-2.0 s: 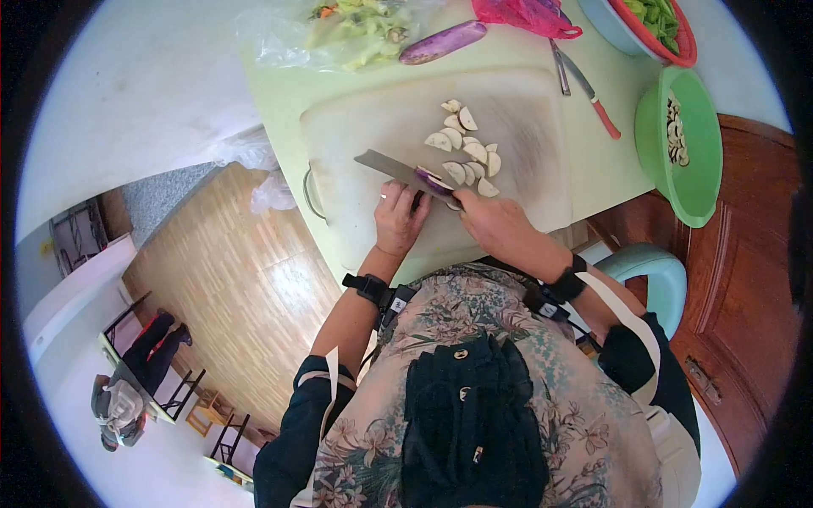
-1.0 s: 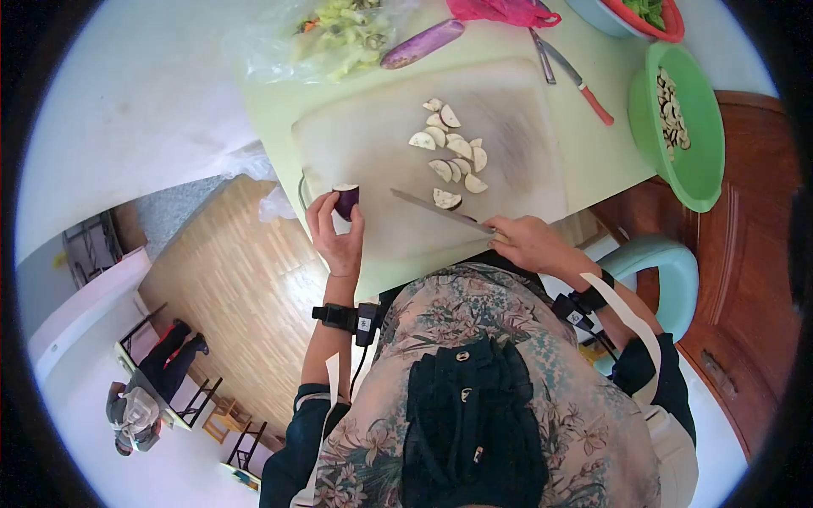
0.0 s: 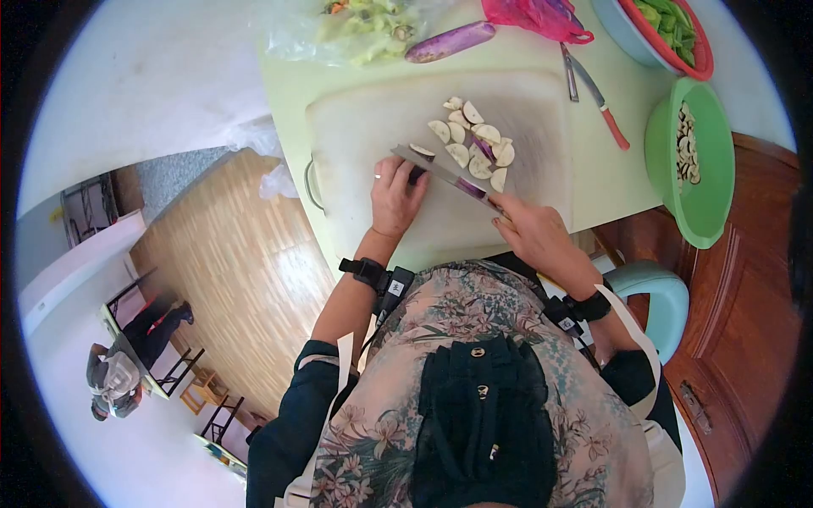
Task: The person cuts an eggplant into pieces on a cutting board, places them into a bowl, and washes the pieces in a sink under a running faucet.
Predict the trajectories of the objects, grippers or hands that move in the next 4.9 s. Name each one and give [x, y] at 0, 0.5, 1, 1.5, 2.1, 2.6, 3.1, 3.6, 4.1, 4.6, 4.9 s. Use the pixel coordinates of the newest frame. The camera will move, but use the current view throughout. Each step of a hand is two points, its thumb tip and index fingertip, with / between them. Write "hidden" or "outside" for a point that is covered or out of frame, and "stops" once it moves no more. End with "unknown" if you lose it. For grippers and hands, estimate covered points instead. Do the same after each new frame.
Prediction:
cleaver with wooden handle: [445, 175] [446, 175] [415, 158] [433, 154] [448, 184] [417, 166] [413, 148] [441, 185] [441, 184] [404, 160] [434, 154]
right hand: [500, 223]/[497, 199] [505, 221]/[501, 198] [472, 204]/[470, 186] [481, 205]/[481, 187] [500, 232]/[498, 211] [468, 209]/[468, 192] [456, 189]/[462, 177] [494, 235]/[493, 212] [495, 234]/[493, 213] [454, 205]/[455, 186] [475, 210]/[476, 189]

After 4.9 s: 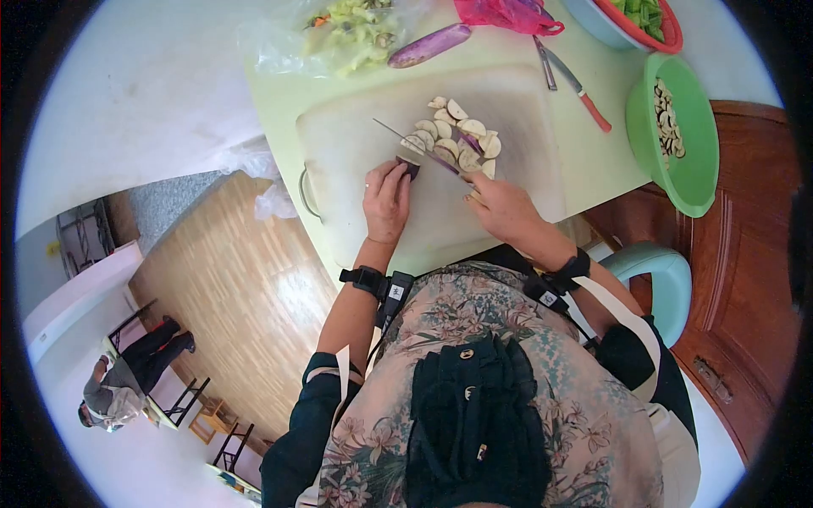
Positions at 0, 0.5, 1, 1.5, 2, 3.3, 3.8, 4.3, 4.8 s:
cleaver with wooden handle: [423, 150] [430, 183] [384, 157] [417, 176] [419, 182] [421, 184] [397, 153] [421, 185] [418, 181]
right hand: [469, 200]/[467, 181] [490, 228]/[485, 207] [441, 197]/[439, 179] [475, 219]/[473, 199] [477, 225]/[473, 206] [478, 227]/[476, 211] [440, 192]/[447, 184] [475, 230]/[474, 211] [468, 224]/[467, 207]

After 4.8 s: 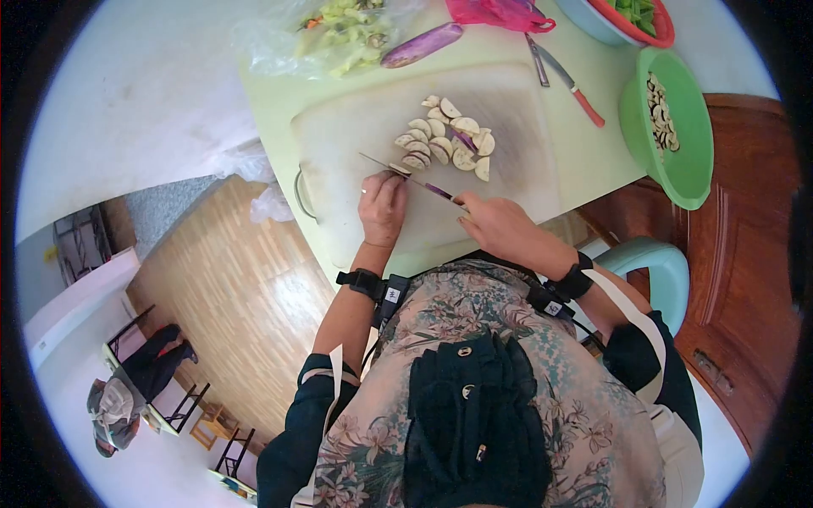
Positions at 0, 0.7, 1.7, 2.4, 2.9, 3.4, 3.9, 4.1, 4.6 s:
cleaver with wooden handle: [413, 179] [434, 146] [427, 180] [433, 202] [415, 179] [470, 134] [481, 127] [496, 118] [530, 132]
left hand: [400, 184]/[399, 179] [399, 180]/[393, 167] [398, 180]/[393, 178] [397, 184]/[394, 181] [397, 184]/[395, 180] [389, 124]/[411, 129] [384, 113]/[422, 121] [390, 114]/[425, 122] [393, 117]/[432, 122]
right hand: [464, 222]/[463, 205] [470, 197]/[473, 185] [469, 223]/[472, 211] [481, 243]/[480, 227] [452, 222]/[455, 207] [494, 200]/[494, 198] [493, 187]/[493, 190] [508, 177]/[507, 179] [531, 181]/[532, 184]

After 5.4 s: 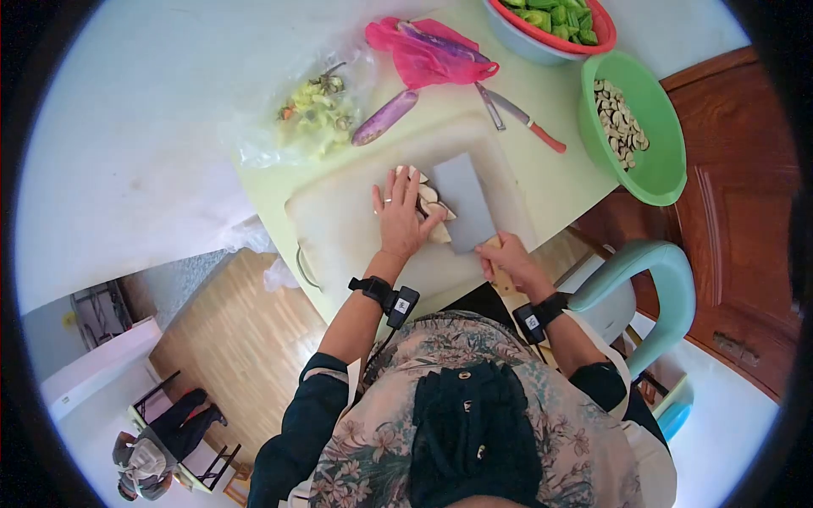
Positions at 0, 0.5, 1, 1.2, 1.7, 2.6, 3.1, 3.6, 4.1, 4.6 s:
cleaver with wooden handle: [465, 203] [433, 207] [525, 160] [633, 128] [677, 133] [509, 152] [489, 169] [513, 169] [506, 157] [555, 190]
pile of eggplant slices: [429, 206] [423, 211] [519, 166] [628, 123] [626, 125] [621, 129] stops
single half-moon eggplant slice: [411, 162] [411, 162] [411, 162] [411, 162] [411, 162] hidden hidden hidden [657, 105] hidden
left hand: [445, 213]/[415, 172] [441, 217]/[416, 188] [535, 179]/[523, 139] [639, 140]/[636, 99] [662, 114]/[652, 93] [418, 178]/[418, 169] [436, 266]/[435, 252] [423, 247]/[423, 238] [646, 115]/[649, 89] [386, 124]/[385, 110]
right hand: [478, 247]/[481, 247] [440, 253]/[445, 253] [519, 223]/[523, 223] [616, 179]/[615, 182] [672, 166]/[670, 171] [542, 204]/[540, 199] [524, 216]/[523, 212] [544, 216]/[541, 209] [559, 220]/[554, 205] [579, 240]/[573, 232]

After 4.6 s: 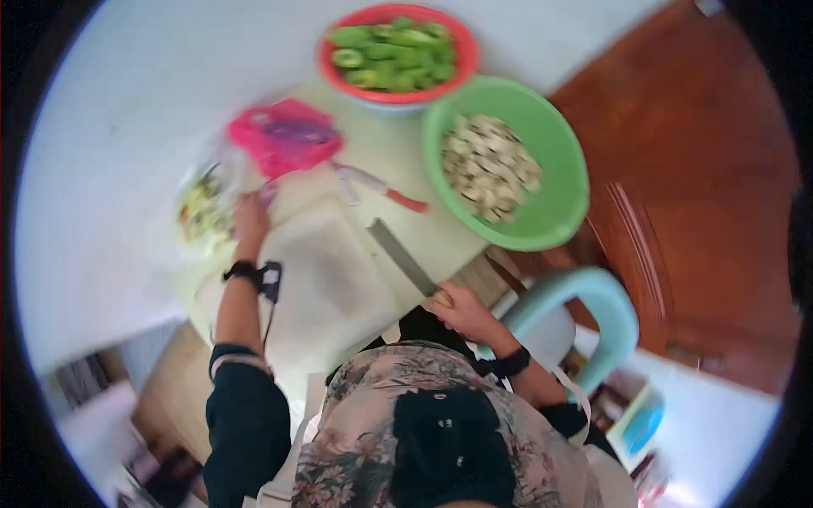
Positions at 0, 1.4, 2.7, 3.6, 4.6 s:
cleaver with wooden handle: [404, 258] [324, 297] [303, 309] [300, 305] [296, 306]
long light purple eggplant half: [264, 198] [286, 301] stops
left hand: [261, 211]/[260, 196] [284, 338]/[296, 333] [291, 305]/[290, 283] stops
right hand: [432, 307]/[433, 295] [348, 346]/[355, 330] [349, 341]/[347, 335] [343, 335]/[343, 322] [337, 333]/[343, 326]

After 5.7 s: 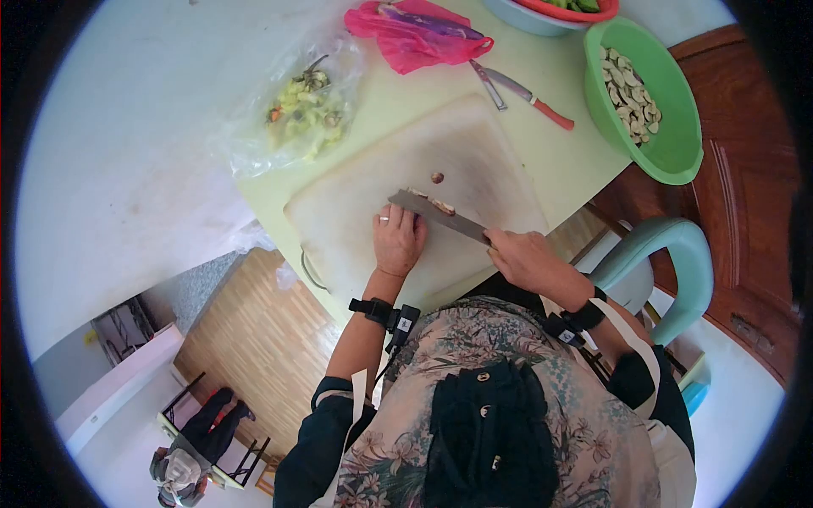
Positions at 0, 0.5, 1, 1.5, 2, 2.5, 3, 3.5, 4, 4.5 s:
cleaver with wooden handle: [440, 216] [429, 212] [426, 196] [446, 223] [403, 196] [442, 223] [405, 203] [439, 225] [426, 217] [416, 199]
right hand: [493, 253]/[494, 240] [481, 248]/[482, 236] [467, 237]/[475, 230] [494, 259]/[500, 250] [452, 233]/[455, 222] [490, 261]/[497, 252] [455, 241]/[457, 231] [488, 265]/[487, 251] [475, 256]/[477, 242] [460, 241]/[463, 231]

